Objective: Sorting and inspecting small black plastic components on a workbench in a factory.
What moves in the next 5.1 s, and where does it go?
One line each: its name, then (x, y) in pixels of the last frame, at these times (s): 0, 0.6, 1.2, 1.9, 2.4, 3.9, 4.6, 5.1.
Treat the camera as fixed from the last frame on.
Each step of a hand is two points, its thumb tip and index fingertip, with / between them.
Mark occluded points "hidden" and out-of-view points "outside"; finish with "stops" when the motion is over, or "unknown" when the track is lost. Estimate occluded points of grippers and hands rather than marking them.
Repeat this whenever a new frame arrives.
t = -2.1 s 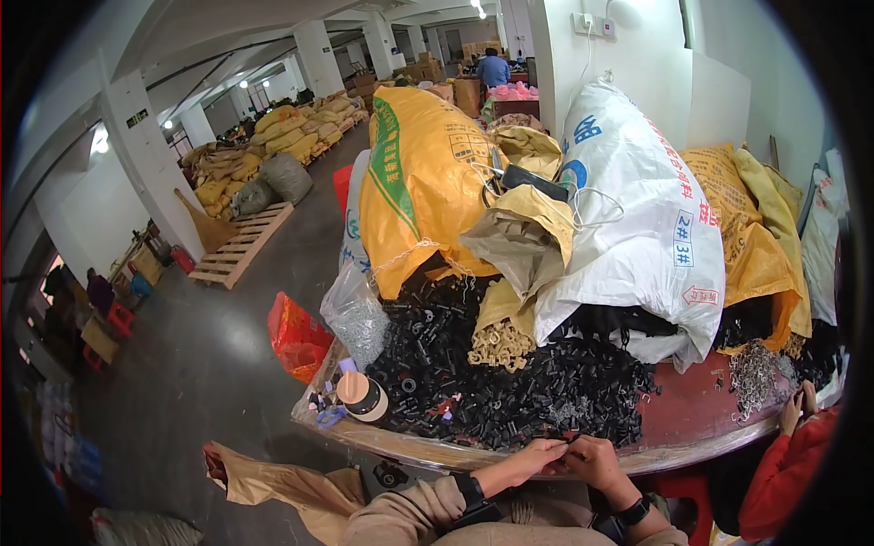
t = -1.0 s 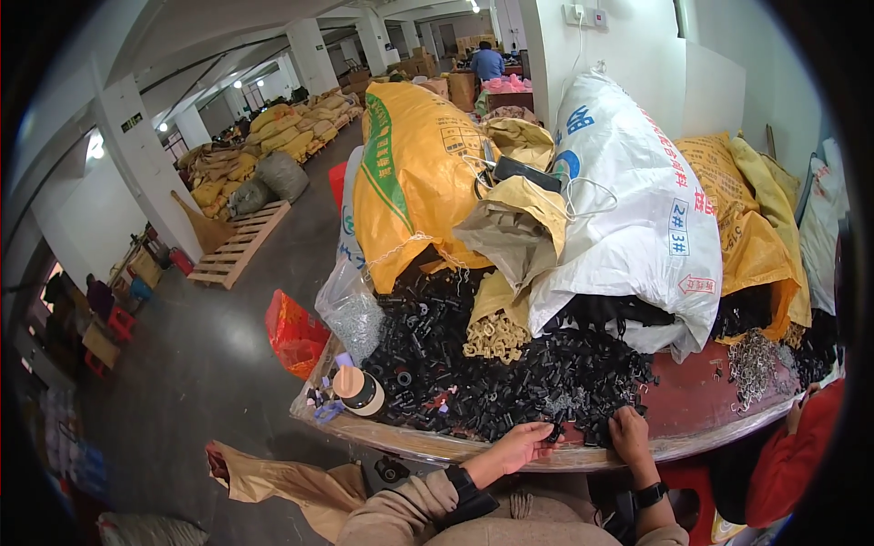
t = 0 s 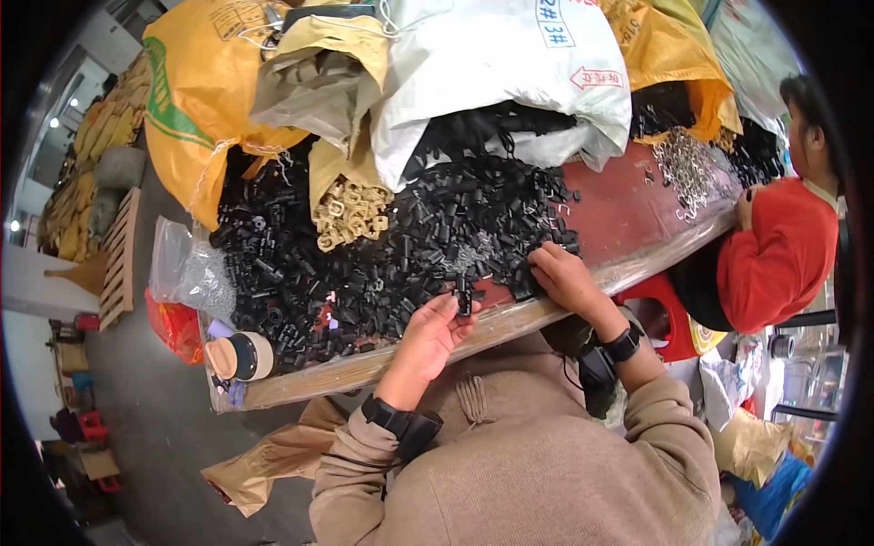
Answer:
black plastic latch housing: (464, 296) (468, 295) (472, 300) (471, 297) (476, 301) (392, 239) (445, 286) (474, 286)
small metal U-clip: hidden hidden (525, 262) (492, 297) (497, 290) hidden hidden hidden
beige plastic button piece: hidden hidden hidden hidden hidden hidden (466, 289) (494, 286)
left hand: (451, 302)/(461, 299) (453, 299)/(465, 295) (457, 305)/(471, 298) (456, 301)/(476, 289) (462, 307)/(480, 296) (394, 250)/(382, 229) (427, 284)/(447, 276) (460, 291)/(471, 283)
right hand: (538, 270)/(537, 264) (542, 232)/(548, 226) (535, 260)/(542, 270) (500, 300)/(507, 305) (505, 298)/(511, 297) (490, 321)/(494, 311) (470, 305)/(475, 281) (497, 293)/(498, 291)

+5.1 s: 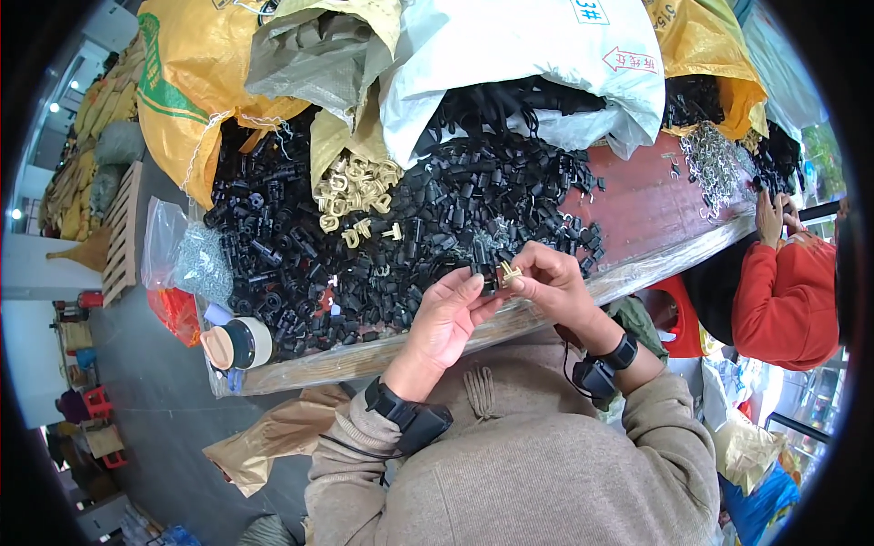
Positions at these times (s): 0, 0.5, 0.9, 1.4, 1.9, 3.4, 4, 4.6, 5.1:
black plastic latch housing: (486, 272) (501, 303) (501, 311) (510, 312) (509, 312) (527, 251) (530, 271) (539, 273) (551, 285)
beige plastic button piece: (508, 273) (507, 310) (504, 314) (513, 309) (513, 307) (526, 259) (531, 268) (543, 275) (545, 264)
left hand: (471, 277)/(483, 268) (489, 302)/(500, 297) (488, 299)/(500, 297) (495, 296)/(509, 297) (496, 297)/(510, 298) (520, 259)/(526, 254) (520, 266)/(527, 262) (531, 276)/(536, 270) (540, 284)/(550, 291)
right hand: (512, 281)/(512, 278) (513, 304)/(519, 298) (509, 302)/(519, 294) (510, 291)/(519, 288) (511, 293)/(522, 285) (557, 257)/(543, 243) (555, 271)/(542, 266) (546, 286)/(547, 267) (545, 295)/(557, 270)

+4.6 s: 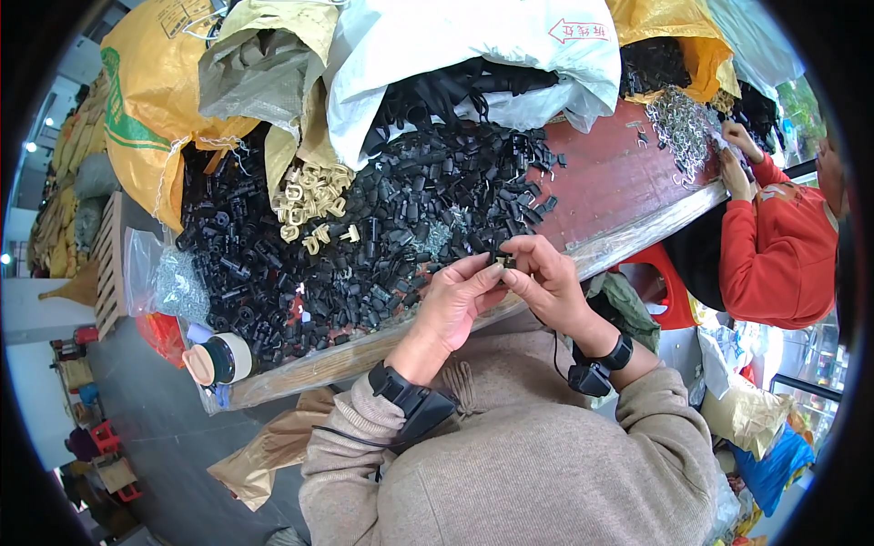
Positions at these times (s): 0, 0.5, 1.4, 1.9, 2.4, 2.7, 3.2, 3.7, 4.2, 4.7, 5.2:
black plastic latch housing: (500, 259) (513, 270) (517, 225) (449, 238) (436, 244) (442, 254) (462, 281) (461, 286) hidden hidden hidden
beige plastic button piece: (504, 261) (506, 250) (510, 232) (447, 248) (438, 260) (441, 262) (462, 279) hidden hidden hidden hidden
black plastic handle with strap: hidden hidden hidden hidden (534, 130) (506, 222) (494, 279) (486, 291) (506, 301) (528, 309) (562, 315)
left hand: (491, 263)/(498, 256) (500, 270)/(513, 276) (511, 238)/(520, 245) (436, 247)/(446, 242) (426, 256)/(437, 253) (432, 258)/(441, 250) (462, 280)/(468, 270) (469, 284)/(476, 273) (472, 286)/(471, 264) (479, 292)/(480, 269) (452, 288)/(457, 267)
right hand: (507, 271)/(507, 252) (507, 281)/(516, 254) (519, 214)/(522, 197) (449, 104)/(451, 80) (513, 141)/(517, 121) (507, 223)/(502, 205) (490, 301)/(481, 260) (484, 307)/(473, 271) (517, 345)/(463, 278) (562, 337)/(491, 283) (585, 325)/(533, 282)

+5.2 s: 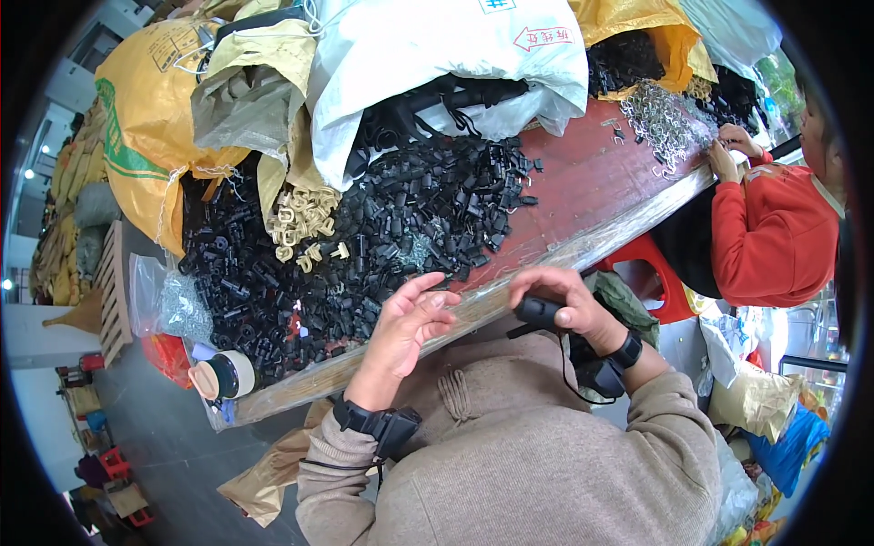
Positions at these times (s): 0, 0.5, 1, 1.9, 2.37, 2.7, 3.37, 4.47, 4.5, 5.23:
left hand: (435, 296)/(440, 277) (344, 296)/(352, 278) (288, 295)/(285, 281) (298, 296)/(292, 293) (397, 284)/(394, 273) (406, 261)/(402, 253) (442, 245)/(442, 245) (299, 286)/(289, 270) (299, 286)/(290, 271) (278, 290)/(267, 280)
right hand: (563, 319)/(512, 284) (617, 315)/(619, 312) (625, 307)/(630, 303) (450, 273)/(451, 265) (424, 281)/(430, 270) (411, 262)/(413, 265) (454, 245)/(453, 250) (461, 248)/(461, 254) (468, 252)/(468, 257) (696, 235)/(697, 236)

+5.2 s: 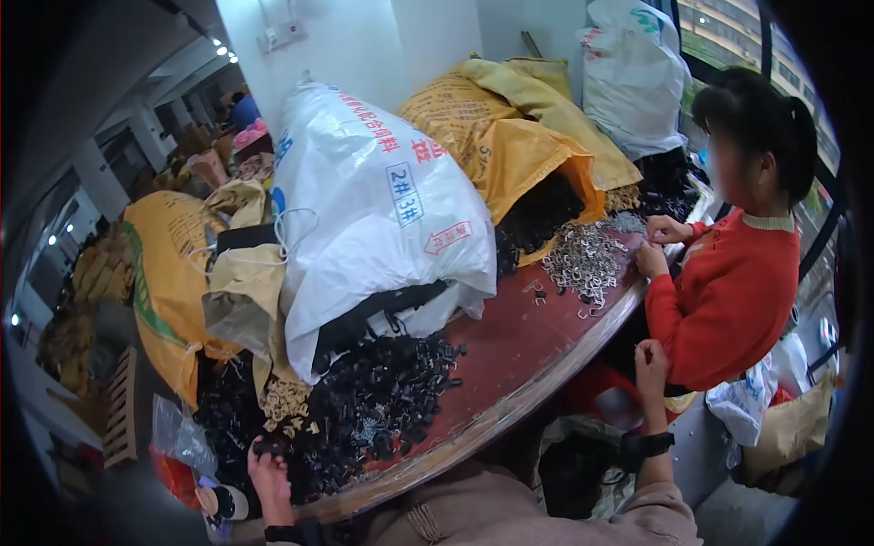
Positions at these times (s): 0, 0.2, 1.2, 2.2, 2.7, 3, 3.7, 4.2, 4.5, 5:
black plastic latch housing: (270, 446) (335, 447) (436, 442) (463, 435) (458, 429) (445, 429) (434, 425) (432, 423) (427, 417) (425, 411)
left hand: (270, 449)/(262, 441) (331, 450)/(325, 438) (425, 434)/(445, 430) (452, 436)/(465, 432) (449, 433)/(462, 430) (435, 430)/(449, 427) (423, 428)/(436, 424) (422, 425)/(434, 420) (417, 419)/(430, 414) (414, 416)/(428, 408)
right hand: (636, 350)/(637, 351) (564, 377)/(567, 376) (445, 440)/(445, 435) (469, 444)/(466, 436) (461, 438)/(462, 432) (453, 403)/(449, 396) (449, 400)/(451, 395) (451, 398)/(453, 394) (447, 393)/(451, 389) (442, 404)/(450, 407)

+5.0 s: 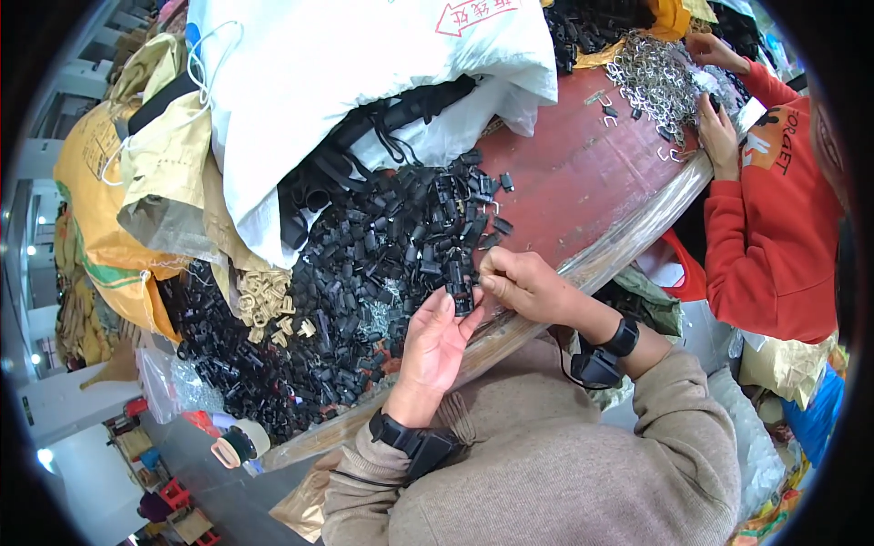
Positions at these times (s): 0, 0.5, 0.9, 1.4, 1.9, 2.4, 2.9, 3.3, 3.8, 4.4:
black plastic latch housing: (459, 288) (464, 289) (447, 296) (448, 306) (454, 303) (456, 310) (488, 313) (493, 314) (482, 309) (480, 311)
small metal U-clip: (477, 278) (475, 279) (474, 308) (481, 308) (484, 298) (475, 303) (484, 311) (492, 318) (500, 326) (500, 327)
left hand: (444, 298)/(461, 281) (450, 300)/(468, 282) (428, 304)/(451, 287) (427, 314)/(451, 298) (441, 310)/(456, 290) (442, 313)/(463, 295) (469, 312)/(487, 303) (474, 315)/(494, 310) (460, 311)/(485, 302) (455, 312)/(489, 302)
right hand: (483, 277)/(494, 279) (488, 280)/(491, 282) (486, 311)/(484, 304) (488, 307)/(494, 308) (489, 289)/(490, 293) (488, 305)/(483, 305) (508, 348)/(499, 319) (499, 352)/(490, 323) (509, 330)/(504, 302) (511, 328)/(505, 312)

